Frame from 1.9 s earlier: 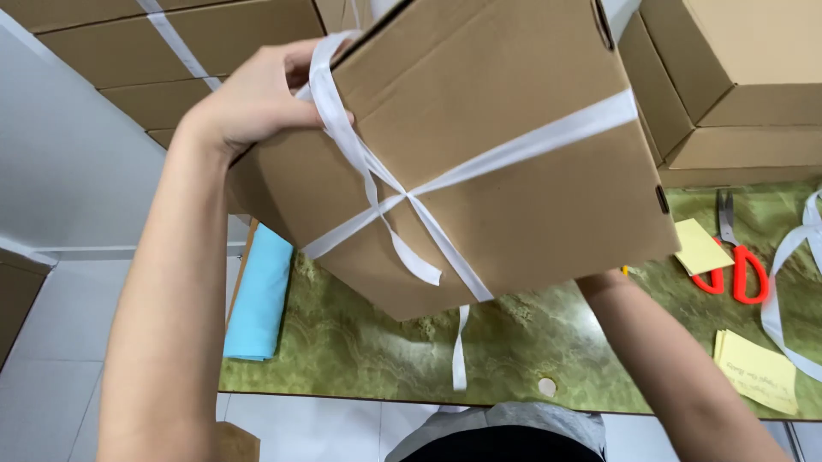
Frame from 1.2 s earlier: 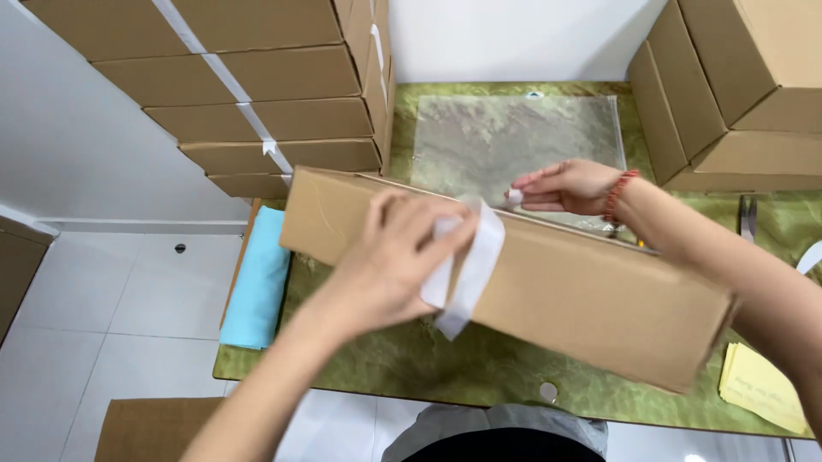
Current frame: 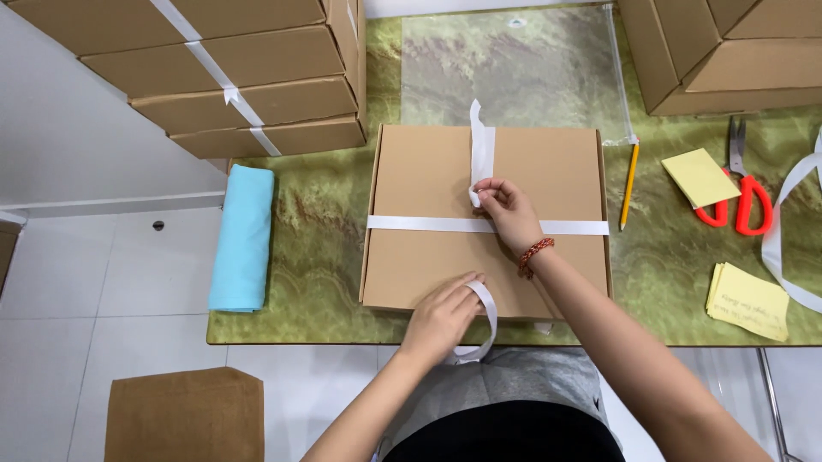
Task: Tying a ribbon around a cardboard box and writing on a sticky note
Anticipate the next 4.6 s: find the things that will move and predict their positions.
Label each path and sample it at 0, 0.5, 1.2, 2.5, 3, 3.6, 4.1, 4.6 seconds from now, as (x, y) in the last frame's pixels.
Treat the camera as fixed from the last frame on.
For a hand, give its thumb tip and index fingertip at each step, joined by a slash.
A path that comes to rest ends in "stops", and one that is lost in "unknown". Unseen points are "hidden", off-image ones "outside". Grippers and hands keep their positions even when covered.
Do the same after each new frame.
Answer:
white ribbon: (480, 221) (475, 226) (476, 224) (484, 228) (483, 225) (475, 231) (484, 240) (475, 235)
left hand: (483, 304)/(482, 293) (463, 243)/(461, 232) (470, 187)/(473, 182) (490, 200)/(486, 197) (486, 202)/(486, 200) (482, 204)/(479, 201) (479, 210)/(475, 198) (477, 208)/(475, 206)
right hand: (480, 195)/(476, 185) (471, 211)/(484, 190) (467, 263)/(465, 253) (486, 222)/(487, 224) (483, 210)/(491, 215) (506, 202)/(511, 216) (525, 155)/(516, 166) (493, 137)/(489, 141)

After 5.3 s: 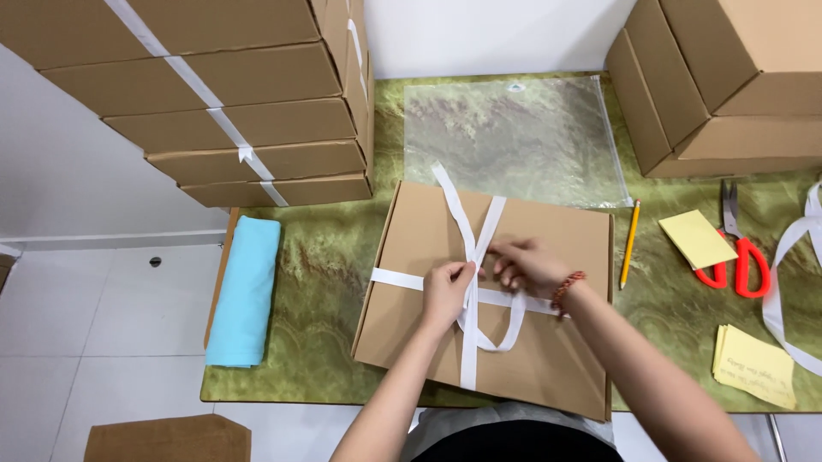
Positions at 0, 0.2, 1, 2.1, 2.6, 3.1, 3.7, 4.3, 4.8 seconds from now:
flat brown cardboard box: (488, 295) (488, 295) (488, 295) (488, 295) (488, 295) (479, 308) stops
white ribbon: (473, 280) (472, 277) (469, 285) (475, 275) (476, 278) (474, 299) (462, 304) stops
left hand: (475, 266)/(480, 271) (473, 266)/(477, 270) (470, 265)/(473, 270) (479, 264)/(477, 264) (483, 267)/(480, 265) (470, 306)/(463, 302) (454, 311)/(450, 307) (421, 307)/(413, 305) (350, 297)/(360, 312)
right hand: (492, 242)/(489, 250) (474, 247)/(479, 250) (479, 268)/(475, 274) (537, 305)/(534, 303) (488, 267)/(491, 277) (500, 307)/(497, 306) (488, 314)/(469, 299) (488, 312)/(462, 310) (491, 315)/(462, 306)

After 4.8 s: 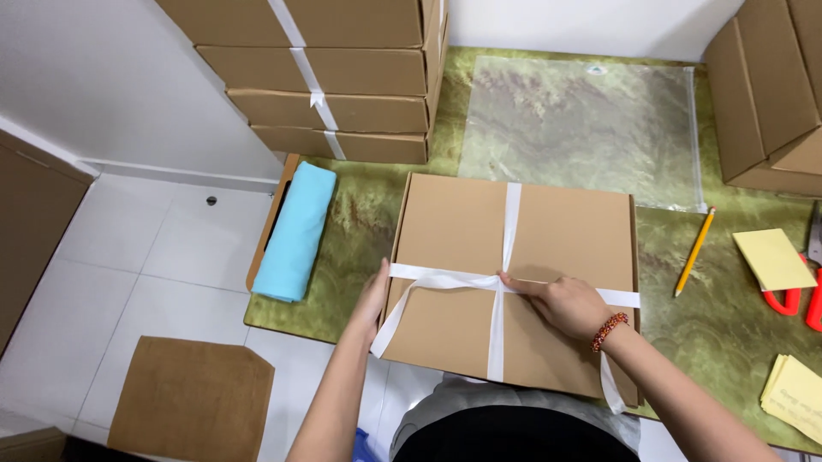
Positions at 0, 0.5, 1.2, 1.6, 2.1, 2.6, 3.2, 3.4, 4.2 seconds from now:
flat brown cardboard box: (514, 285) (524, 273) (530, 267) (528, 263) (534, 259) (546, 262) (554, 273) stops
white ribbon: (501, 281) (512, 268) (517, 262) (518, 261) (520, 257) (526, 262) stops
left hand: (394, 253)/(399, 270) (415, 243)/(411, 254) (410, 223)/(407, 235) (415, 224)/(412, 232) (428, 220)/(424, 227) (436, 216)/(431, 224) (456, 220)/(447, 213) (506, 257)/(509, 248) (520, 274)/(530, 262)
right hand: (531, 296)/(502, 282) (543, 289)/(514, 269) (550, 287)/(521, 262) (551, 284)/(522, 258) (555, 283)/(525, 254) (555, 285)/(529, 257) (552, 285)/(529, 260) (551, 282)/(529, 259) (556, 275)/(556, 261)

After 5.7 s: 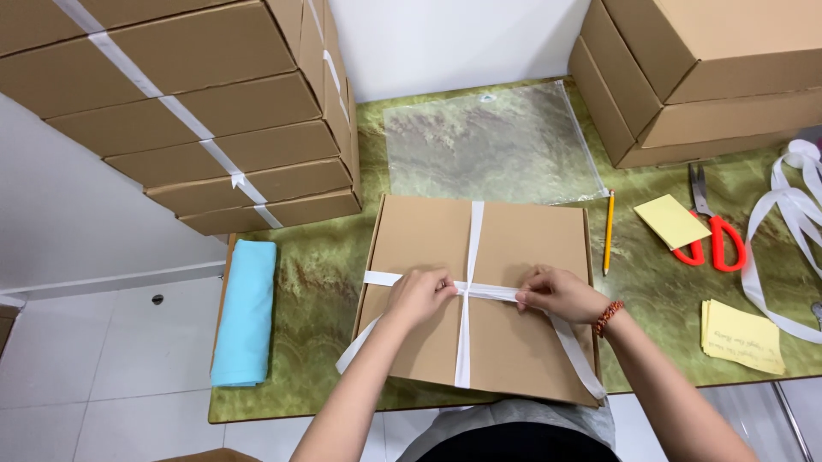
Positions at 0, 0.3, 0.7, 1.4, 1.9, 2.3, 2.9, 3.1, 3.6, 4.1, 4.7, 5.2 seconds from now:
left hand: (456, 290)/(452, 291) (457, 288)/(448, 291) (455, 289)/(441, 291) (458, 280)/(453, 294) (480, 274)/(481, 285) (475, 285)/(481, 285) (475, 285)/(481, 281) (474, 285)/(481, 280) (473, 286)/(480, 280) (475, 286)/(467, 278) (486, 292)/(491, 282) (478, 278)/(485, 276)
right hand: (523, 300)/(521, 310) (500, 287)/(508, 307) (487, 301)/(497, 319) (484, 300)/(492, 316) (488, 285)/(495, 300) (495, 292)/(488, 293) (500, 295)/(506, 287) (501, 305)/(510, 305) (487, 290)/(480, 295) (484, 297)/(478, 291) (484, 291)/(503, 274) (479, 299)/(495, 286)

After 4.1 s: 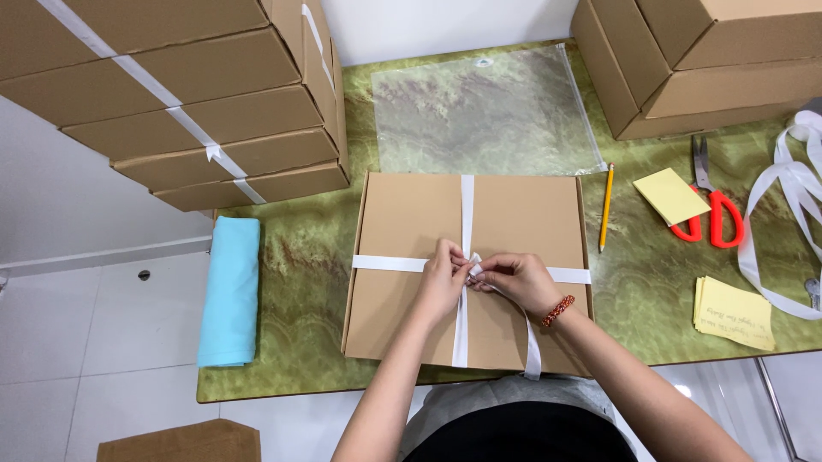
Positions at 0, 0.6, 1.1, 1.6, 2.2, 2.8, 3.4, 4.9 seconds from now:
left hand: (468, 266)/(459, 257) (480, 272)/(485, 263) (471, 258)/(478, 256) (474, 260)/(481, 257) (470, 273)/(474, 273) (470, 284)/(475, 287) (466, 285)/(473, 281) (435, 278)/(432, 285)
right hand: (477, 278)/(471, 272) (477, 271)/(497, 253) (472, 279)/(489, 266) (468, 283)/(465, 270) (476, 276)/(470, 273) (476, 281)/(471, 279) (477, 270)/(470, 269) (487, 276)/(486, 275)

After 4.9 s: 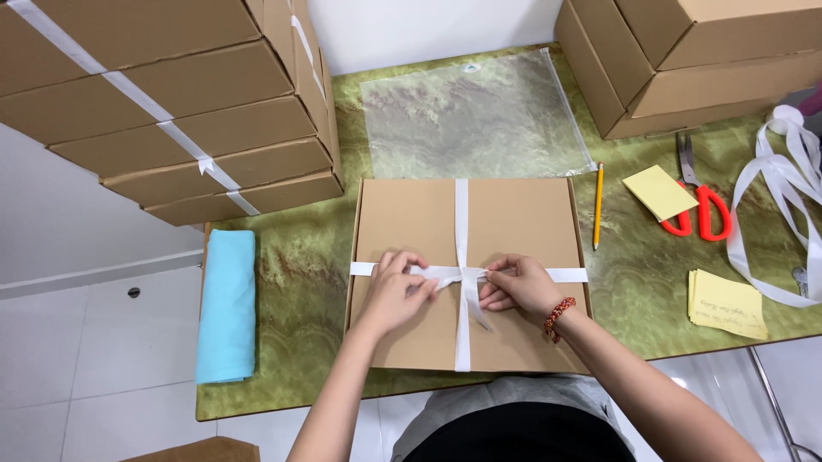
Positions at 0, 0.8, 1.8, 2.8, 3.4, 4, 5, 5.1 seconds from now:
left hand: (436, 281)/(433, 288) (461, 281)/(463, 277) (432, 257)/(441, 266) (441, 261)/(443, 269) (440, 256)/(443, 263) (442, 258)/(444, 265) (414, 271)/(415, 263) (387, 268)/(387, 259)
right hand: (487, 277)/(485, 276) (502, 255)/(497, 256) (519, 303)/(532, 306) outside/(797, 292) unknown

